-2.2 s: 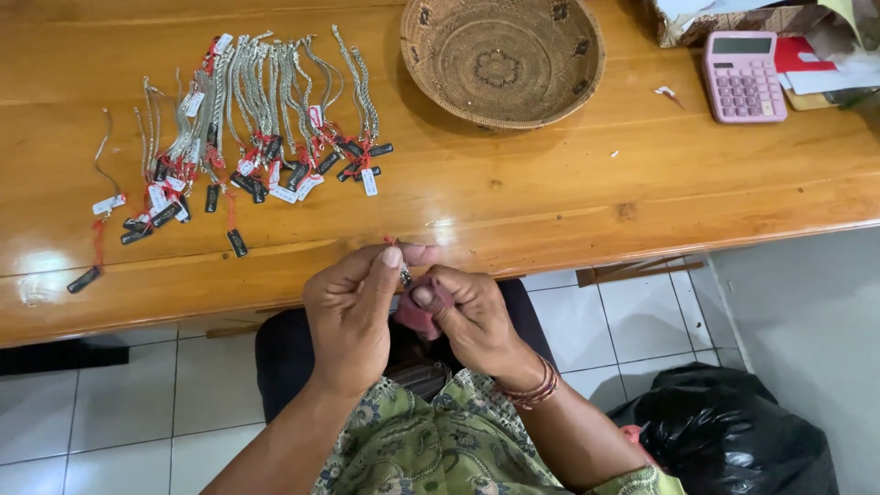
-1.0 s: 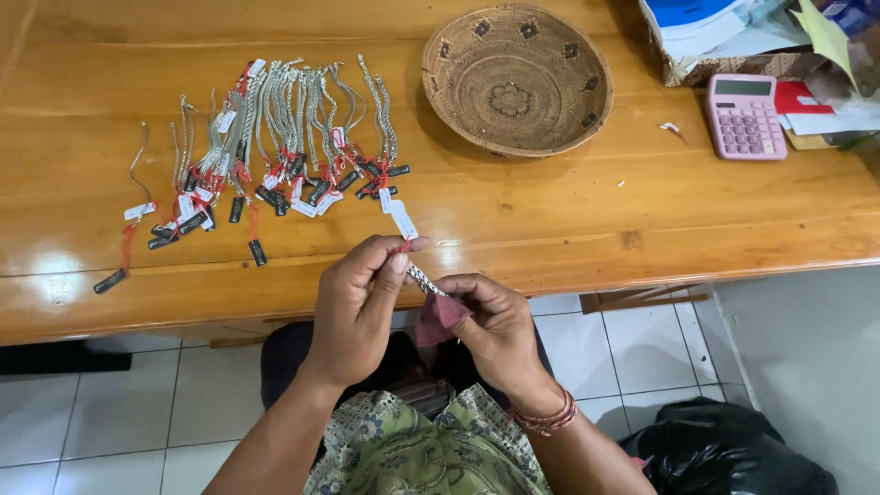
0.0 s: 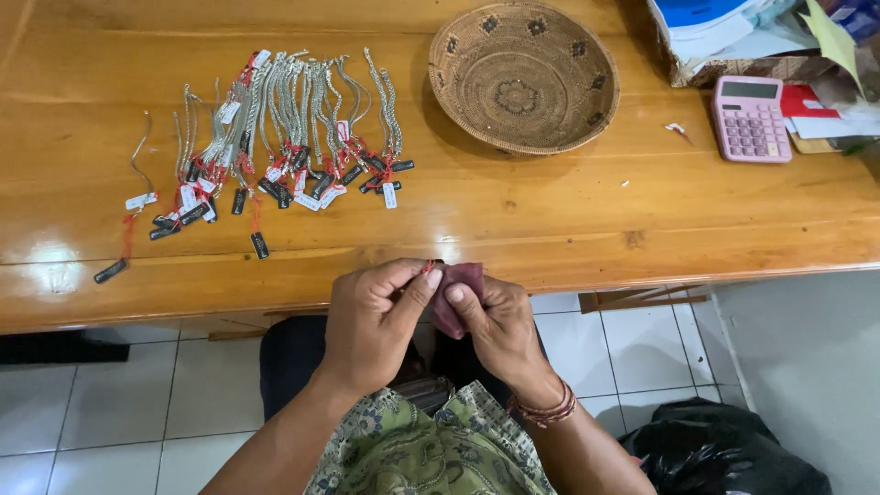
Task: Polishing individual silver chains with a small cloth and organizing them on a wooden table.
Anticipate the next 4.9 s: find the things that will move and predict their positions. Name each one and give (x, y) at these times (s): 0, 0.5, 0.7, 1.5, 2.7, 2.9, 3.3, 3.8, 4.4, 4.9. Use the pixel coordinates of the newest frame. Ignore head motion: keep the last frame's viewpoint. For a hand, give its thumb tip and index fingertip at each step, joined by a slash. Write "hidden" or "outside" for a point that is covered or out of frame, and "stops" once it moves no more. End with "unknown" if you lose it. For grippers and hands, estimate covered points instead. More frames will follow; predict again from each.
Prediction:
silver chain bracelet with tags: (435, 272) (438, 289) (435, 287) (434, 292) (426, 291) (420, 288) (419, 286) (404, 290) (401, 290) (409, 292)
small maroon polishing cloth: (455, 294) (452, 328) (456, 326) (451, 328) (457, 340) (440, 341) (448, 327) (444, 333) (443, 351) (452, 350)
left hand: (431, 273)/(443, 288) (427, 283)/(436, 274) (423, 282)/(432, 271) (422, 282)/(430, 271) (397, 258)/(415, 260) (390, 256)/(415, 259) (389, 255)/(413, 257) (355, 247)/(379, 241) (361, 244)/(380, 244) (371, 246)/(389, 249)
right hand: (438, 283)/(440, 325) (449, 300)/(463, 336) (452, 300)/(451, 326) (439, 304)/(444, 328) (447, 312)/(438, 329) (434, 319)/(429, 336) (445, 299)/(451, 347) (443, 323)/(428, 331) (429, 326)/(419, 334) (443, 318)/(439, 348)

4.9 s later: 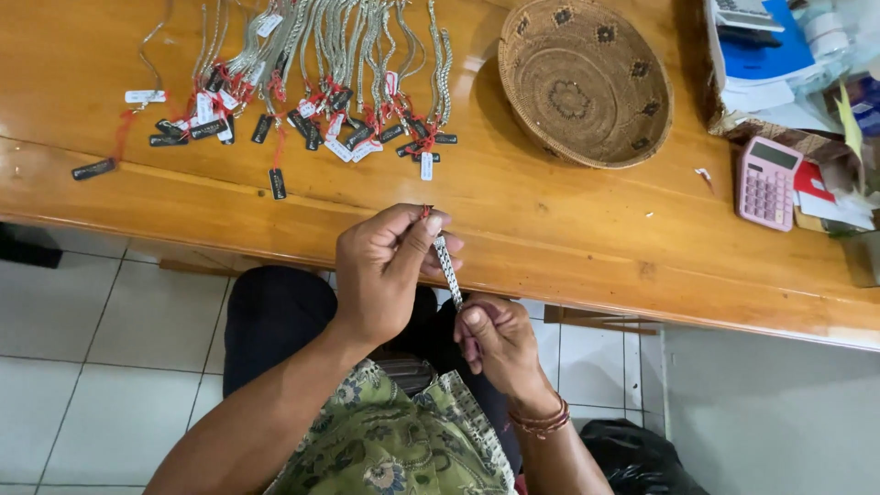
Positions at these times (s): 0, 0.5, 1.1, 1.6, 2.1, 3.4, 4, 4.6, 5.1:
silver chain bracelet with tags: (450, 275) (447, 279) (447, 278) (440, 278) (430, 278) (449, 289) (454, 292) (455, 298) (456, 301)
small maroon polishing cloth: (470, 341) (469, 361) (477, 345) (479, 343) (470, 357) (473, 345) (454, 345) (467, 344) (459, 346)
left hand: (437, 220)/(450, 227) (421, 210)/(438, 218) (419, 212)/(438, 219) (406, 203)/(426, 215) (398, 204)/(420, 210) (439, 241)/(453, 247) (449, 248)/(463, 251) (451, 257)/(465, 262) (453, 262)/(466, 266)
right hand: (469, 307)/(455, 336) (461, 336)/(448, 325) (475, 314)/(465, 346) (484, 338)/(466, 346) (466, 355)/(452, 330) (477, 339)/(457, 357) (466, 341)/(430, 321) (472, 330)/(459, 353) (458, 337)/(447, 336)

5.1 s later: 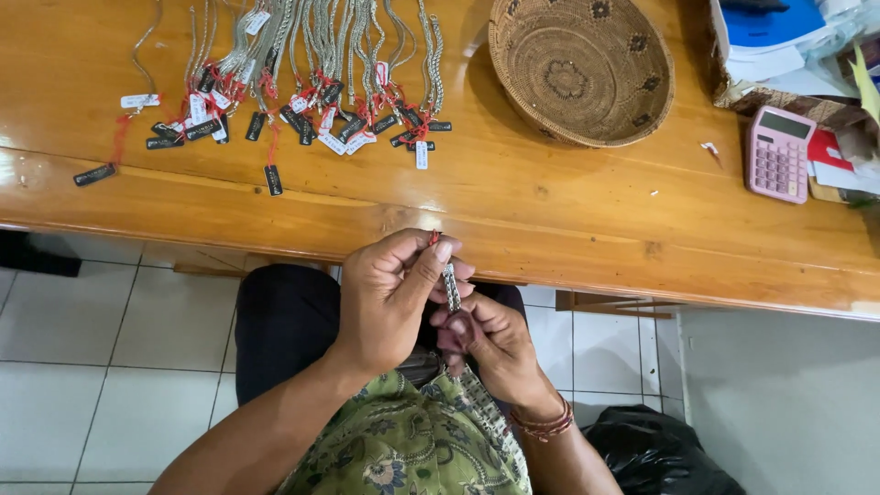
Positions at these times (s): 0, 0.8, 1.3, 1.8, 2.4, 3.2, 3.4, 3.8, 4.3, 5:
silver chain bracelet with tags: (451, 289) (470, 285) (471, 274) (477, 288) (470, 298) (459, 289) (449, 280) (445, 278) (432, 278) (422, 275)
small maroon polishing cloth: (458, 334) (483, 309) (485, 298) (480, 319) (477, 325) (469, 319) (451, 319) (452, 322) (443, 324) (448, 332)
left hand: (443, 248)/(458, 252) (468, 259)/(485, 267) (482, 265)/(494, 282) (487, 271)/(498, 283) (484, 269)/(483, 297) (471, 244)/(471, 279) (443, 227)/(462, 249) (436, 224)/(449, 253) (408, 206)/(426, 237) (387, 193)/(405, 222)
right hand: (457, 326)/(446, 325) (479, 295)/(466, 332) (487, 285)/(472, 301) (478, 304)/(463, 334) (480, 310)/(463, 325) (470, 304)/(453, 328) (453, 308)/(444, 269) (451, 321)/(450, 259) (448, 318)/(440, 328) (451, 317)/(434, 324)

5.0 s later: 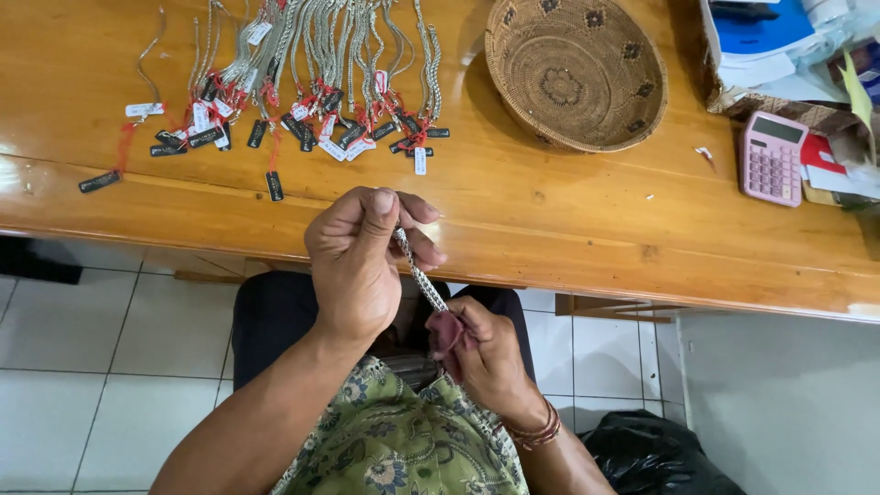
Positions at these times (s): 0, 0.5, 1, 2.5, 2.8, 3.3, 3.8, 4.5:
silver chain bracelet with tags: (421, 278) (418, 282) (420, 293) (435, 272) (441, 273) (443, 271) (452, 285) (470, 285)
small maroon polishing cloth: (447, 334) (452, 344) (454, 340) (464, 325) (467, 315) (460, 315) (439, 321) (451, 309)
left hand: (386, 198)/(404, 226) (380, 191)/(397, 216) (415, 240)/(404, 222) (424, 216)/(433, 211) (436, 221)/(444, 214) (435, 228)/(446, 225) (458, 254)/(467, 252) (477, 265)/(490, 261)
right hand: (449, 320)/(432, 327) (451, 332)/(440, 331) (452, 340)/(438, 315) (473, 328)/(462, 338) (477, 307)/(458, 322) (475, 316)/(452, 328) (455, 330)/(443, 339) (473, 290)/(436, 316)

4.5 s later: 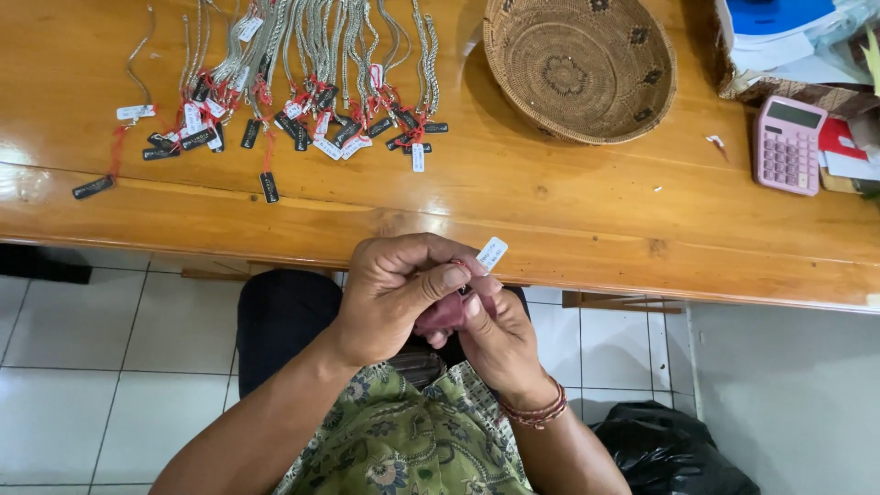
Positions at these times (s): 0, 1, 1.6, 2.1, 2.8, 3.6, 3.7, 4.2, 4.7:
silver chain bracelet with tags: (463, 290) (451, 287) (470, 241) (483, 187) (492, 186) (483, 186) (481, 185) (481, 186) (514, 181)
small maroon polishing cloth: (445, 313) (455, 323) (498, 261) (507, 182) (553, 201) (511, 186) (506, 184) (500, 182) (509, 186)
left hand: (469, 270)/(482, 265) (464, 262)/(472, 263) (448, 236)/(453, 255) (450, 213)/(448, 208) (438, 206)/(434, 202) (435, 214)/(436, 200) stops
right hand: (467, 294)/(430, 321) (460, 300)/(450, 341) (487, 245)/(492, 269) (508, 174)/(505, 171) (555, 203)/(547, 188) (475, 193)/(472, 191) (504, 182)/(504, 179) (490, 178)/(485, 177) (459, 200)/(452, 196)

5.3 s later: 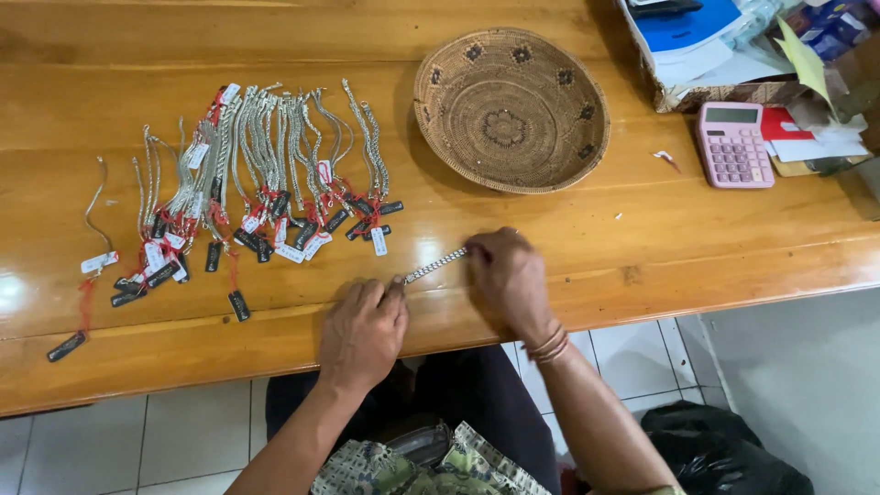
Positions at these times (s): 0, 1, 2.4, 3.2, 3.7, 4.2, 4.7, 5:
small maroon polishing cloth: (478, 253) (489, 243) (463, 263) (460, 255) hidden hidden hidden hidden
left hand: (400, 299)/(398, 282) (402, 297)/(401, 285) (425, 319)/(416, 286) (424, 333)/(409, 294) stops
right hand: (473, 249)/(467, 247) (485, 240)/(480, 238) (455, 264)/(453, 259) (451, 249)/(446, 249) (407, 291)/(401, 287) (438, 276)/(430, 274) (488, 250)/(482, 244) (431, 281)/(422, 273)

